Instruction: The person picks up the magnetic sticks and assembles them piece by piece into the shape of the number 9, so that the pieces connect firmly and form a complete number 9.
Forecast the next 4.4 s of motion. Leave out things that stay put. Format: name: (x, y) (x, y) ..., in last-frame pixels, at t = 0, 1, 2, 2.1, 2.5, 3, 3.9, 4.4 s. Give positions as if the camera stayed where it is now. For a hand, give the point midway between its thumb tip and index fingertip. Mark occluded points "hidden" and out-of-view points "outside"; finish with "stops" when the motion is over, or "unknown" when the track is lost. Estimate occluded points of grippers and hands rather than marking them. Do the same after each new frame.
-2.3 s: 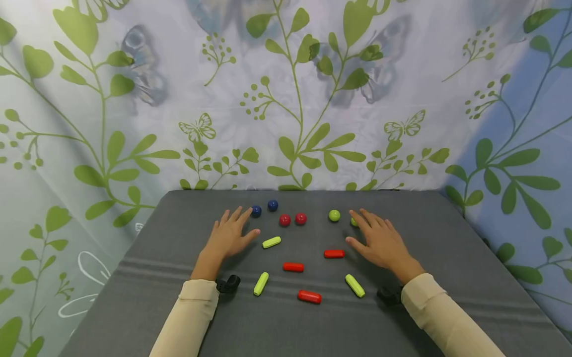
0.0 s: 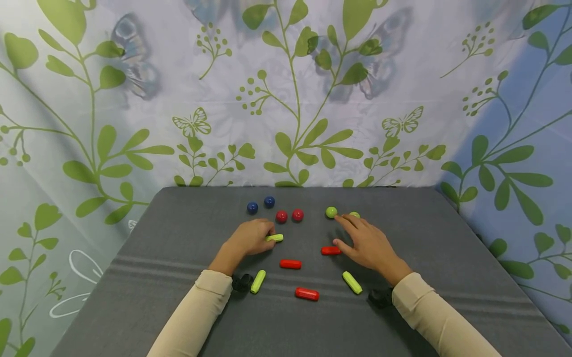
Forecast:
lime green magnetic stick: (274, 238) (296, 234) (299, 235) (300, 235) (301, 234) (302, 235) (307, 234) (310, 232)
lime green ball: (331, 212) (331, 212) (331, 212) (331, 211) (332, 211) (333, 212) (336, 219) (333, 224)
left hand: (277, 241) (298, 236) (302, 237) (302, 237) (303, 237) (304, 237) (310, 236) (312, 234)
right hand: (339, 231) (343, 219) (333, 217) (333, 217) (336, 216) (337, 217) (338, 221) (337, 227)

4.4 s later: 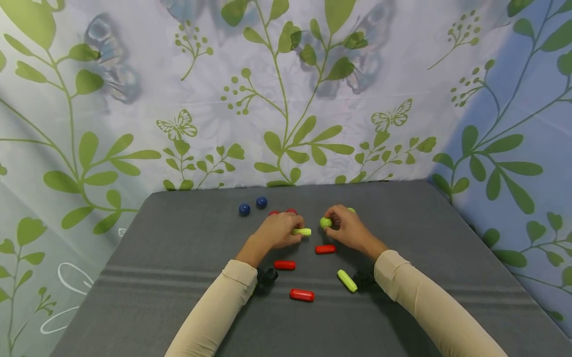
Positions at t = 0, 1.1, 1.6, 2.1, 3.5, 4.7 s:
right hand: (329, 225) (332, 228) (332, 229) (330, 231) (311, 231) (313, 232)

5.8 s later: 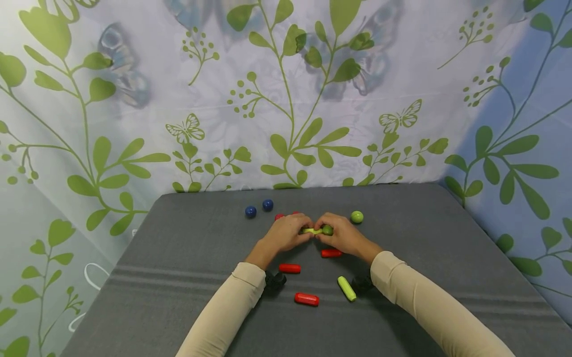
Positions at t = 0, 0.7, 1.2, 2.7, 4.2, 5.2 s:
red ball: hidden hidden (297, 217) (296, 219) (297, 228) (300, 230)
left hand: (318, 234) (310, 231) (300, 229) (300, 221) (302, 231) (304, 232)

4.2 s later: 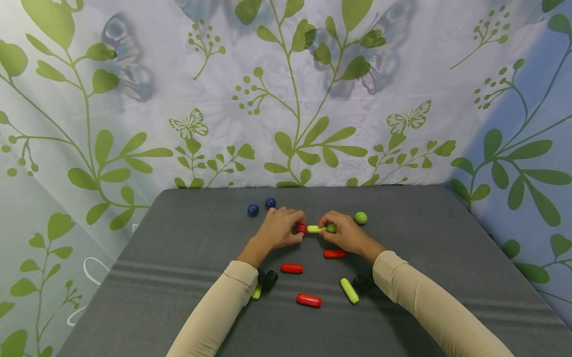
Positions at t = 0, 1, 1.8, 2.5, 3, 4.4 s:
left hand: (306, 231) (308, 233) (309, 233) (308, 232) (309, 232) (317, 237)

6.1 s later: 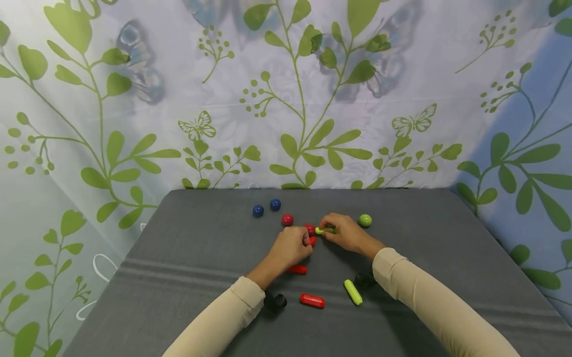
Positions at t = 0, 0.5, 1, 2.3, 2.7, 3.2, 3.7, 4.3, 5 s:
left hand: (312, 248) (307, 247) (310, 244) (311, 241) (311, 241) (309, 239) (290, 230) (287, 225) (294, 221)

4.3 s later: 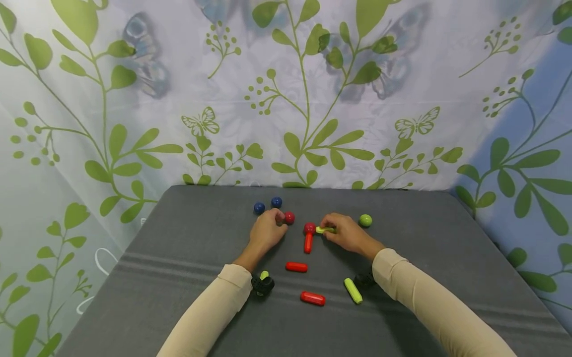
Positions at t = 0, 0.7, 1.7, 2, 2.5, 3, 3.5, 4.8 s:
red ball: (289, 218) (289, 218) (291, 233) (294, 240) (297, 243) (302, 248) stops
left hand: (289, 223) (296, 220) (299, 236) (302, 244) (305, 248) (309, 252) stops
right hand: (326, 233) (325, 233) (313, 239) stops

